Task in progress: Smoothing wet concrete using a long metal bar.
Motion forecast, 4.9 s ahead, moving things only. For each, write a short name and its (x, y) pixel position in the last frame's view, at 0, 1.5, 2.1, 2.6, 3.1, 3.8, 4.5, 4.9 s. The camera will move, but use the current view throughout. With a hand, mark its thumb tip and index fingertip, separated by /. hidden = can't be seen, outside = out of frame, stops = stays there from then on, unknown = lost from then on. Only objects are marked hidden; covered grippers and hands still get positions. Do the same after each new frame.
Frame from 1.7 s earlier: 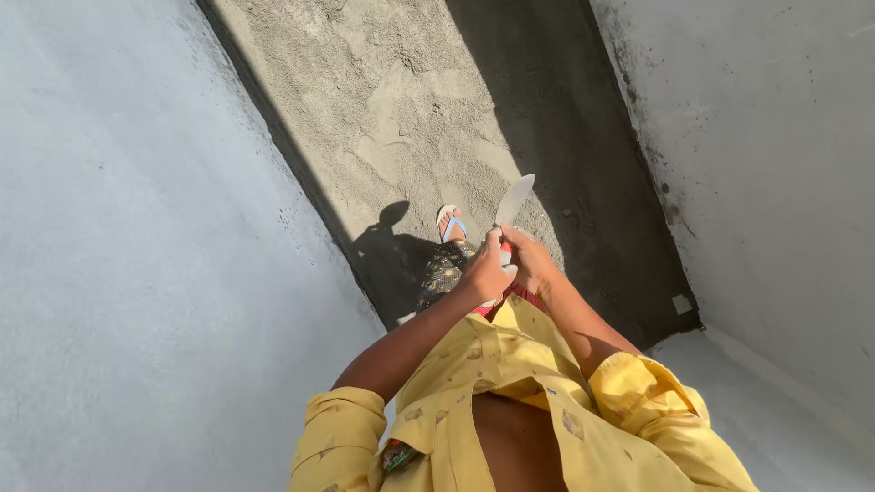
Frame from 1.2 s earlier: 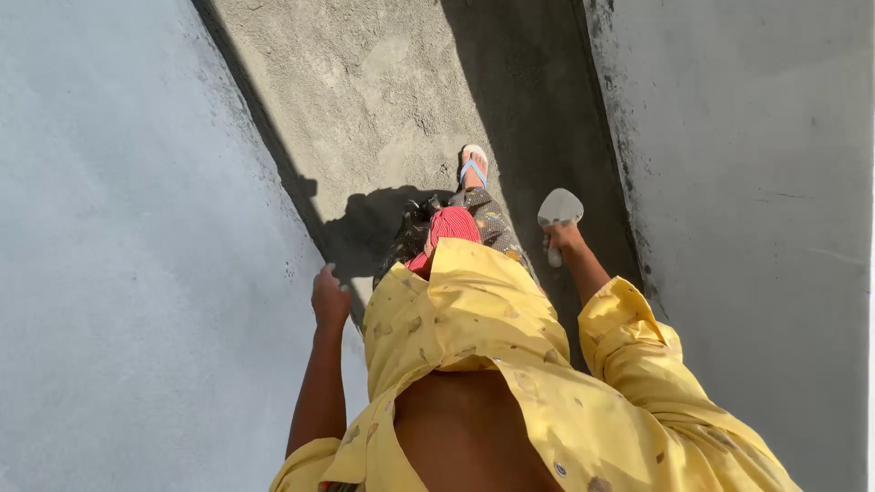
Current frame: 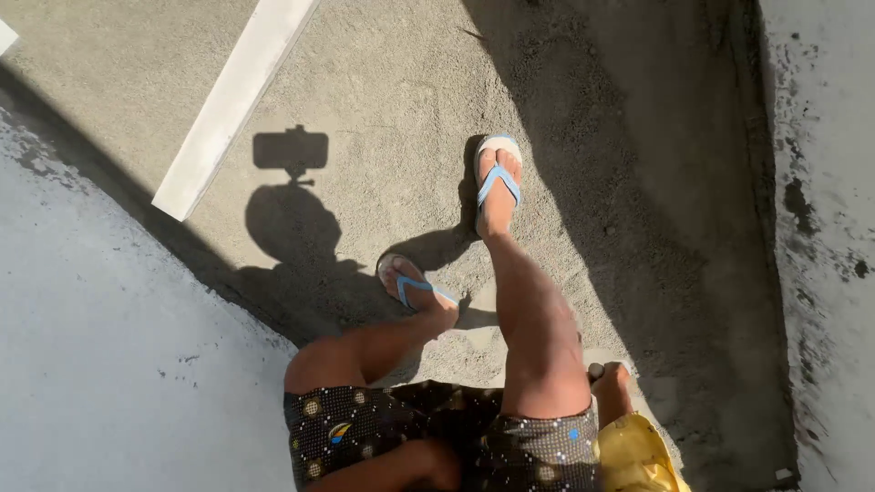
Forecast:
long silver metal bar: (246, 79) (318, 38) (425, 122) outside (344, 29) (399, 167) (358, 27) (407, 158)
left hand: (455, 483)/(446, 480) (266, 141)/(219, 115) (308, 190)/(276, 176) (242, 106)/(192, 65) (261, 119)/(212, 78) (304, 177)/(278, 142) (269, 129)/(225, 90) (300, 188)/(269, 154)
right hand: (589, 284)/(590, 281) outside (469, 116)/(458, 88) unknown

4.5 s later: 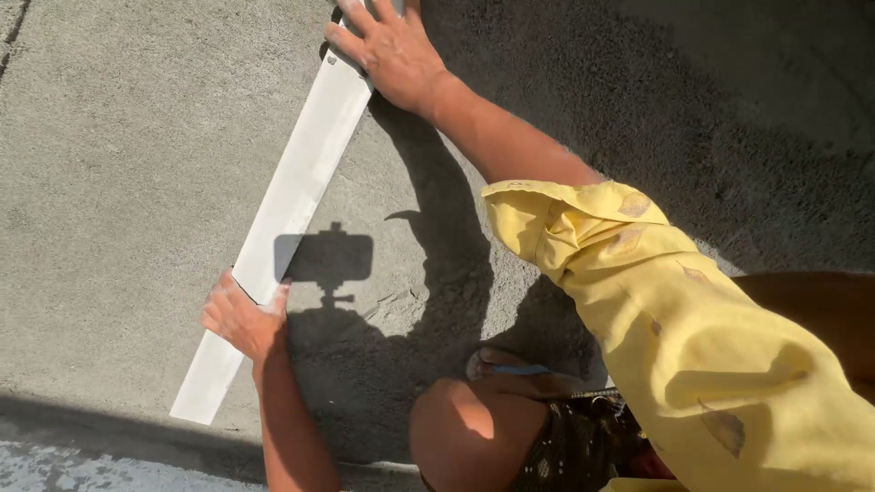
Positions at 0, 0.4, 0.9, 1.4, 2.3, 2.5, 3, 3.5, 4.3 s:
long silver metal bar: (328, 123) (451, 230) (388, 156) (460, 211) (425, 159) (481, 222) (403, 115) (515, 218) (373, 58)
left hand: (292, 282)/(228, 271) (354, 325)/(305, 305) (328, 294)/(272, 285) (374, 301)/(329, 280) (349, 288)/(297, 274) (379, 302)/(345, 282) (332, 275)/(273, 257) (416, 273)/(393, 244) (363, 201)/(288, 193)
right hand: (368, 53)/(331, 26) (516, 176)/(486, 155) (433, 98)/(405, 77) (537, 164)/(513, 136) (473, 112)/(448, 90) (564, 183)/(542, 159) (459, 63)/(429, 44) (628, 185)/(611, 158) outside

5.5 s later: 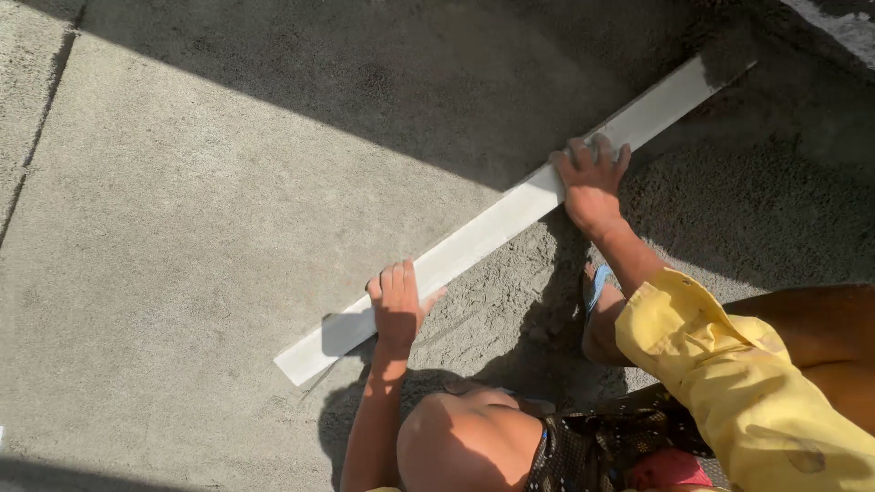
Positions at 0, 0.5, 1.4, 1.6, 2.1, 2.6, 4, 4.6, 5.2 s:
long silver metal bar: (517, 210) (342, 143) (495, 182) (550, 224) (356, 147) (495, 177) (318, 130) (393, 157) (490, 180)
left hand: (441, 288)/(397, 258) (333, 269)/(276, 262) (439, 283)/(395, 261) (474, 280)/(437, 244) (340, 281)/(287, 270) (425, 290)/(385, 263) (327, 260)/(269, 258) (368, 277)/(316, 267) (431, 279)/(385, 257)
right hand: (555, 164)/(541, 153) (360, 89)/(336, 75) (542, 138)/(523, 129) (616, 188)/(605, 169) (379, 105)/(353, 90) (531, 145)/(513, 134) (331, 71)/(305, 54) (419, 106)/(395, 92) (534, 138)/(517, 122)

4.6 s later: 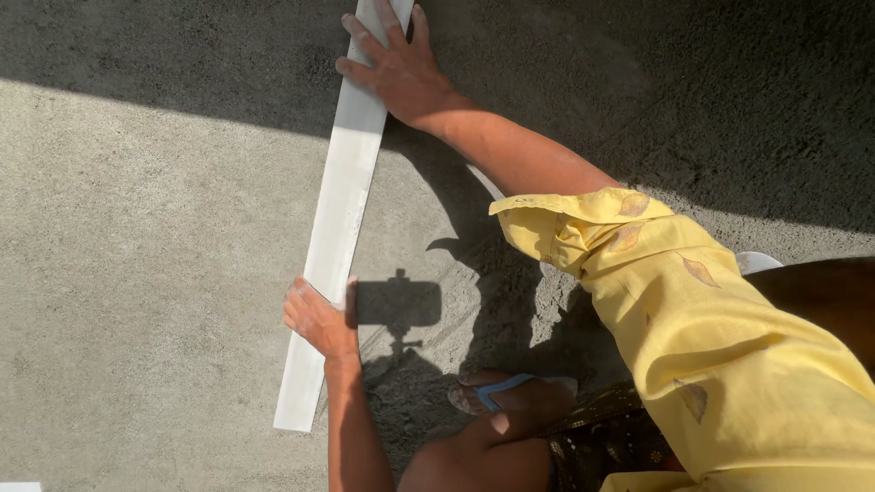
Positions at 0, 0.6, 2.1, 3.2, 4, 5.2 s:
long silver metal bar: (355, 142) (469, 149) (586, 218) (545, 106) (694, 194) (653, 219)
left hand: (357, 277)/(300, 276) (423, 268)/(370, 255) (458, 300)/(447, 258) (463, 246)/(429, 210) (573, 230)/(579, 184) (561, 234)/(573, 192)
right hand: (371, 78)/(341, 67) (512, 90)/(489, 74) (682, 178)/(642, 153) (596, 57)/(566, 53) (786, 169)/(758, 132) (773, 197)/(759, 170)

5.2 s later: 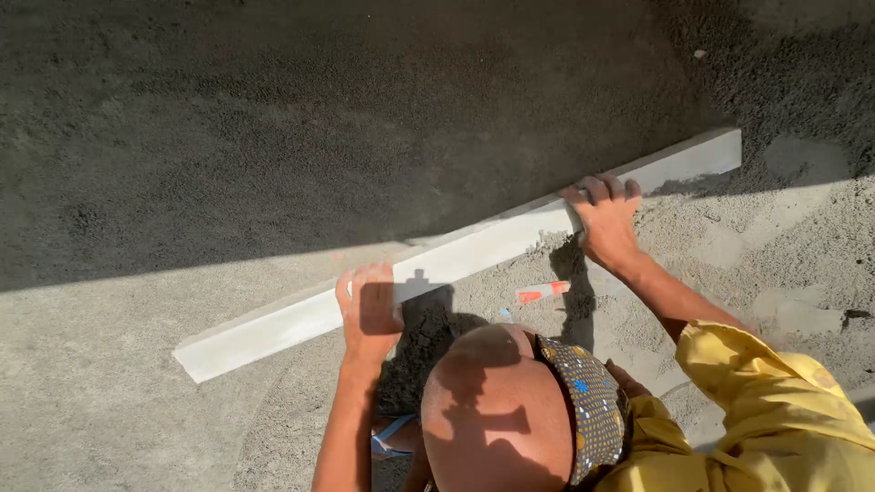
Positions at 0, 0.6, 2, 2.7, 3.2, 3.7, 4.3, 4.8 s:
long silver metal bar: (468, 253) (368, 166) (250, 248) (208, 141) (318, 320) (176, 355) (228, 382) (233, 378)
left hand: (386, 287)/(382, 249) (314, 297)/(268, 271) (219, 295)/(184, 266) unknown
right hand: (581, 202)/(559, 181) (403, 120)/(375, 113) (428, 136)/(381, 114) (301, 124)/(248, 65) (412, 228)/(388, 179) (247, 305)/(182, 281) (276, 306)/(215, 289) (283, 294)/(219, 272)

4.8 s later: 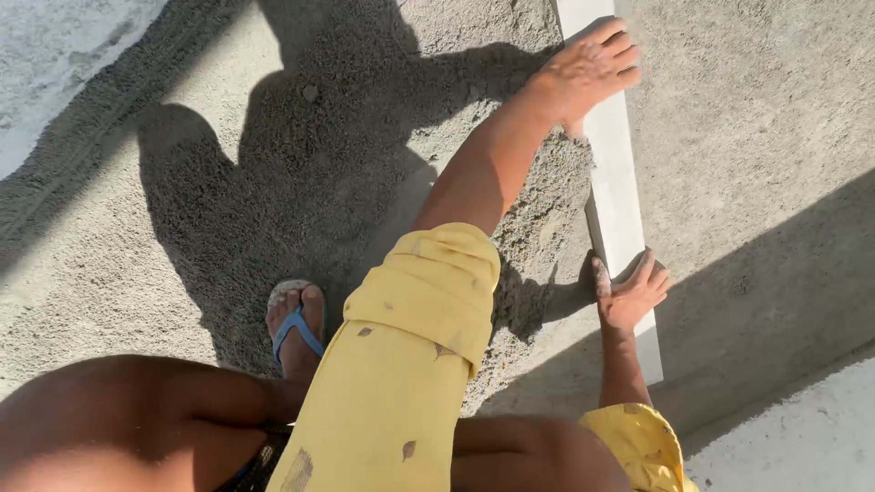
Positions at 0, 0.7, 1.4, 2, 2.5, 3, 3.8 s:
long silver metal bar: (607, 116) (561, 131) (660, 86) (569, 114) (545, 139) (407, 258) (594, 99)
left hand: (559, 133)/(628, 65) (547, 200)/(595, 144) (620, 99)/(697, 35) (537, 179)/(591, 114) (509, 177)/(550, 100) (404, 271)/(407, 216) (561, 124)/(610, 59)
right hand: (593, 263)/(652, 254) (586, 309)/(640, 291) (620, 210)/(685, 204) (556, 271)/(614, 256) (550, 284)/(604, 265) (511, 330)/(536, 296) (591, 246)/(645, 225)

